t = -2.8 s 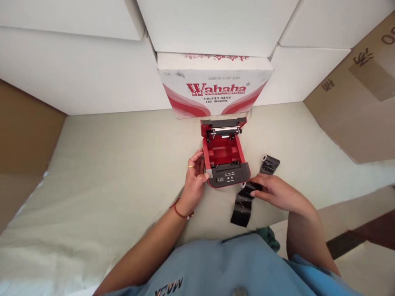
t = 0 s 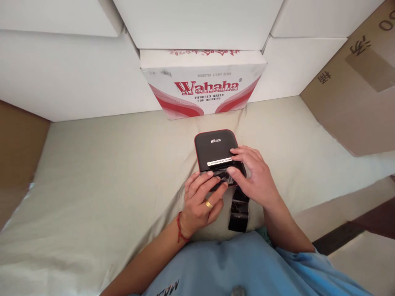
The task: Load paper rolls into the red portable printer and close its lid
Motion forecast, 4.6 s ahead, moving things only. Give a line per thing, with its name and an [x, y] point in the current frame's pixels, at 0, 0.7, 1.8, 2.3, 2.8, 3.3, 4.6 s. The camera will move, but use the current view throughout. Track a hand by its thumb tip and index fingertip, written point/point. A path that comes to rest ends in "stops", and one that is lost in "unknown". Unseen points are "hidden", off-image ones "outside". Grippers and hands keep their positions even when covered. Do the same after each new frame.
black paper roll with white end: [223, 175] [220, 175] [220, 175] [215, 153] [221, 155] [219, 153] [276, 174]
black paper roll with white end: [240, 201] [240, 201] [240, 201] [240, 201] [240, 201] [240, 201] [249, 192]
left hand: [216, 194]/[229, 186] [201, 178]/[206, 164] [206, 175]/[192, 149] [205, 174]/[196, 150] [206, 174]/[200, 152] stops
right hand: [228, 168]/[228, 162] [227, 171]/[228, 163] [237, 178]/[230, 179] [221, 149]/[219, 152] [227, 156]/[223, 151] [225, 151]/[219, 145] [254, 195]/[245, 190]

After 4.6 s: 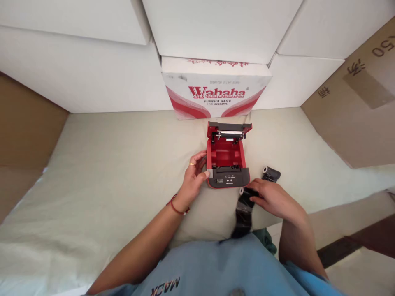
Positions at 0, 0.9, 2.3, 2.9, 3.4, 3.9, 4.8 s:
black paper roll with white end: [249, 193] [224, 155] [227, 177] stops
left hand: [209, 172]/[206, 154] [210, 171]/[207, 154] [219, 189]/[232, 183] [217, 188]/[220, 174] [207, 174]/[213, 158] [211, 171]/[197, 146] [212, 170]/[199, 147]
right hand: [253, 197]/[245, 191] [231, 153]/[226, 152] [250, 131]/[239, 126] [237, 166]/[233, 159] [236, 169]/[232, 161] [238, 194]/[231, 187] [237, 191]/[231, 192]

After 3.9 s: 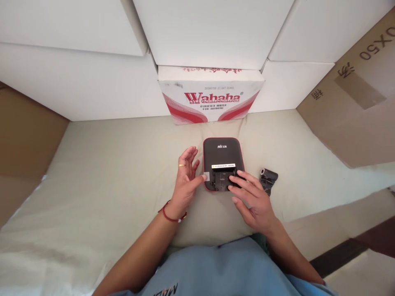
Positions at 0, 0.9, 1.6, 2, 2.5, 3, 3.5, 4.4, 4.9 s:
black paper roll with white end: [268, 177] [268, 177] [268, 177] [268, 177] [268, 177] [268, 176] [278, 203] [216, 158] [217, 157]
black paper roll with white end: [222, 180] [222, 180] [221, 157] [225, 157] [252, 185] stops
left hand: [207, 174]/[193, 150] [208, 174]/[195, 151] [207, 175]/[201, 153] [207, 175]/[202, 154] [206, 175]/[203, 154] [206, 176]/[202, 154] [206, 175]/[203, 155] [206, 175]/[203, 155] [217, 194]/[226, 184]
right hand: [235, 196]/[227, 189] [233, 194]/[227, 194] [225, 158]/[222, 157] [223, 161]/[222, 155] [252, 185]/[250, 179] [269, 175]/[268, 171] [287, 205]/[273, 194] [223, 159]/[219, 151] [241, 192]/[230, 187]

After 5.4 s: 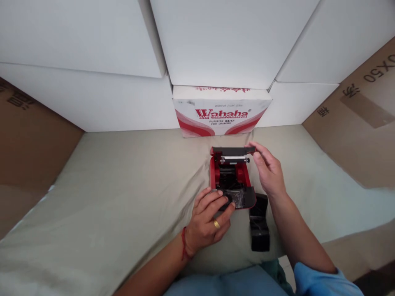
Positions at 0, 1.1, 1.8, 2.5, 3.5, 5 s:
black paper roll with white end: [228, 178] [228, 178] [228, 178] [225, 175] [281, 193] hidden
left hand: [225, 212]/[235, 207] [210, 198]/[221, 182] [214, 190]/[198, 161] [214, 192]/[209, 169] stops
right hand: [254, 152]/[247, 143] [239, 195]/[241, 186] [249, 217]/[239, 209] [232, 173]/[227, 173] [267, 196]/[260, 192] [238, 197]/[228, 192]

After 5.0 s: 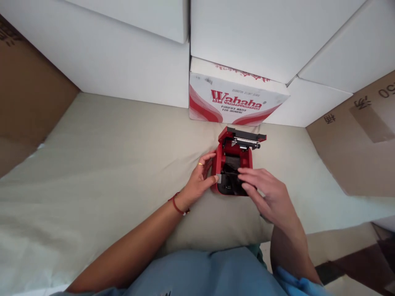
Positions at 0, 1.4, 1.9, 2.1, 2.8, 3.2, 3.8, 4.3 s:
black paper roll with white end: [232, 164] [237, 184] [236, 184] [236, 184] [236, 184] [236, 184] [231, 162] [270, 195]
left hand: [220, 176]/[216, 156] [223, 196]/[238, 195] [217, 182]/[227, 163] [217, 179]/[228, 164] [223, 177]/[211, 149] [221, 177]/[213, 154] stops
right hand: [243, 184]/[233, 178] [247, 185]/[246, 168] [241, 187]/[245, 166] [242, 186]/[245, 166] [245, 203]/[240, 194] [252, 201]/[242, 194] [236, 162]/[234, 160] [274, 202]/[264, 192]

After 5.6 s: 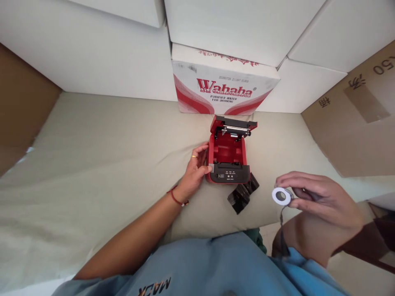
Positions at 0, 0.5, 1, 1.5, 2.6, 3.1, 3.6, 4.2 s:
black paper roll with white end: [282, 197] [229, 150] [224, 152] [226, 154] [229, 173] stops
left hand: [212, 168]/[208, 148] [212, 168]/[208, 148] [213, 168]/[208, 147] [208, 166]/[207, 151] [220, 185]/[237, 180] [214, 181]/[223, 167] [212, 169]/[220, 154] [215, 165]/[200, 138]
right hand: [287, 201]/[275, 191] [228, 150]/[224, 143] [228, 149]/[222, 144] [233, 187]/[224, 177] [254, 151]/[239, 150] [233, 174]/[233, 153] [234, 174]/[232, 153] [238, 192]/[231, 185]

